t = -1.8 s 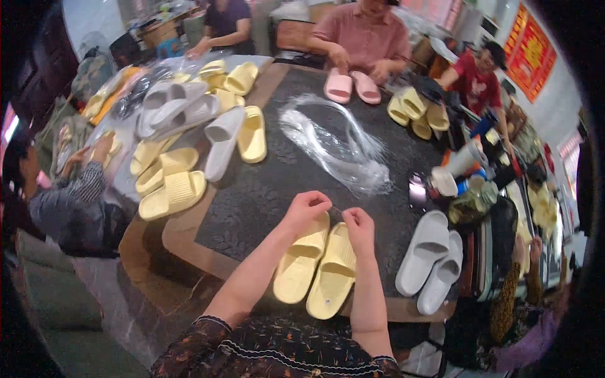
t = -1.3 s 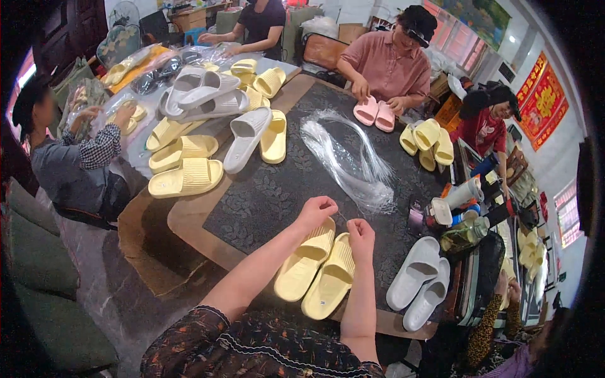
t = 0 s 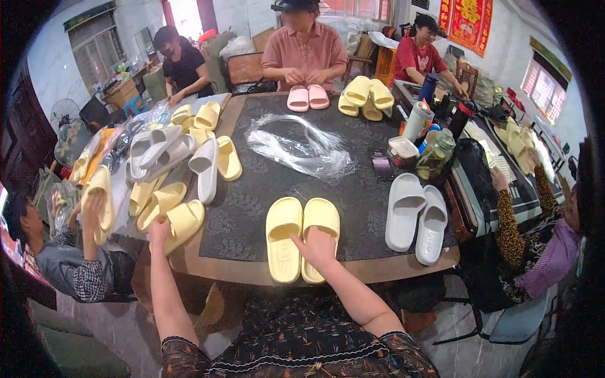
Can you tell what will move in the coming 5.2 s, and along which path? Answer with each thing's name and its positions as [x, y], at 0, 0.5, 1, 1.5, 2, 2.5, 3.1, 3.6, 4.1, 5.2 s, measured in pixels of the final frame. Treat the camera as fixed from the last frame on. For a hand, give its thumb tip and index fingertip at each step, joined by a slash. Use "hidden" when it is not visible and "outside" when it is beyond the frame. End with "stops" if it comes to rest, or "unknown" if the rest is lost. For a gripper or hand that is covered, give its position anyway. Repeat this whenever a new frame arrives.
yellow slipper: [284, 239] [305, 249] [407, 201] [382, 211] [382, 211] [382, 211] [382, 211] [382, 211] [382, 211] hidden
yellow slipper: [320, 234] [342, 234] [437, 194] [425, 231] [425, 231] [425, 231] [425, 231] [425, 231] [425, 231] hidden
yellow ribbed slipper: [162, 203] [182, 230] [253, 235] [267, 237] [272, 235] [271, 234] [272, 232] [272, 234] [272, 233] [285, 259]
yellow ribbed slipper with sticker: [181, 226] [217, 266] [318, 230] [332, 229] [332, 229] [332, 229] [332, 229] [332, 229] [327, 236] [318, 259]
left hand: [164, 226]/[161, 221] [202, 256]/[201, 253] [295, 228]/[292, 227] [267, 226]/[260, 205] [262, 222]/[258, 217] [261, 221]/[257, 216] [261, 221]/[256, 216] [262, 223]/[256, 214] [260, 223]/[253, 210] [287, 247]/[274, 228]
right hand: [291, 236]/[307, 239] [329, 246]/[338, 246] [425, 196]/[433, 199] outside outside outside outside [332, 224]/[341, 191] [326, 230]/[334, 209] [305, 212]/[307, 210]

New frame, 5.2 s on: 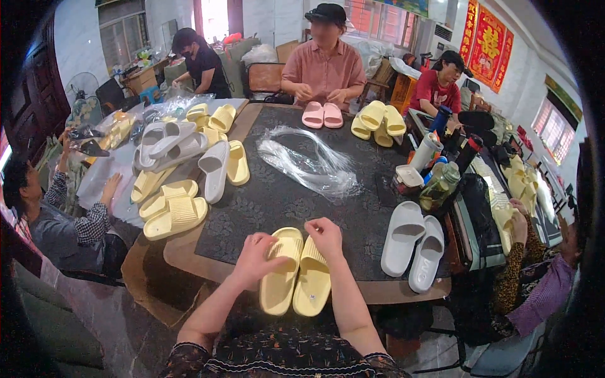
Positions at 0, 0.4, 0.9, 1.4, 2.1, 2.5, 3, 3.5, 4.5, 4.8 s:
left hand: [285, 259]/[275, 239] [313, 227]/[313, 218] [305, 222]/[306, 222] stops
right hand: [308, 228]/[310, 227] [315, 228]/[315, 217] [311, 229]/[313, 224] [317, 225]/[318, 226] [321, 222]/[322, 224] [322, 222]/[322, 224] [317, 225]/[318, 226] [319, 224]/[319, 225] [318, 226]/[319, 227] [315, 226]/[317, 228]

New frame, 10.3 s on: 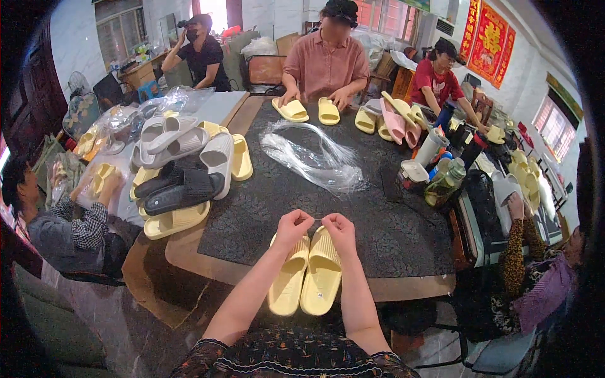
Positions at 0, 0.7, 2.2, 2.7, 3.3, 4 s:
right hand: [324, 220]/[324, 221] [323, 221]/[323, 223] [325, 220]/[324, 222] [323, 222]/[324, 224] [323, 221]/[323, 223] [333, 220]/[337, 218]

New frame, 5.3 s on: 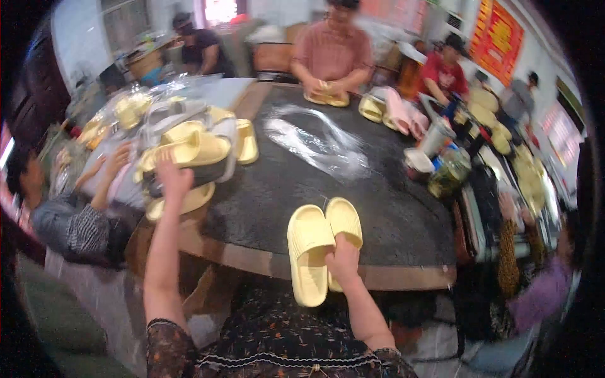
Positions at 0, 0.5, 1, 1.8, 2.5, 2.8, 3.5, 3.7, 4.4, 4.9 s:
yellow ribbed slipper: [309, 254] [418, 242] stops
yellow ribbed slipper with sticker: [344, 236] [445, 235] stops
yellow ribbed slipper: [189, 152] [195, 148] [203, 161] [309, 192] [290, 211] [290, 218] [293, 231] [293, 236] [293, 244] [293, 244]
yellow ribbed slipper with sticker: [177, 138] [177, 138] [178, 147] [312, 218] [342, 242] [338, 247] [326, 249] stops
left hand: [186, 167]/[171, 147] [192, 158]/[184, 135] [195, 153]/[192, 150] [287, 188]/[295, 186] [300, 216]/[298, 201] [303, 238]/[300, 222] [304, 239]/[300, 237] [304, 249]/[303, 246] [320, 191]/[323, 190] [315, 196]/[314, 194]
right hand: [331, 250]/[336, 245] [432, 235]/[439, 234] [403, 246]/[411, 240] [312, 260]/[341, 223] [357, 236]/[365, 211] [353, 240]/[360, 220] [340, 243]/[351, 225] [339, 243]/[350, 225] [320, 199]/[325, 189] [320, 205]/[320, 202]

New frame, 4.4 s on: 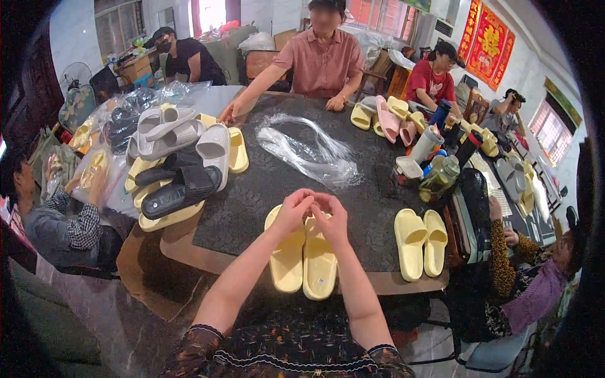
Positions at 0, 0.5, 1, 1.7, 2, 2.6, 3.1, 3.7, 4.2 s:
left hand: [312, 197]/[316, 196] [308, 203]/[307, 200] [312, 213]/[312, 211] stops
right hand: [313, 205]/[318, 196] [312, 212]/[312, 208] [318, 210]/[319, 209] stops

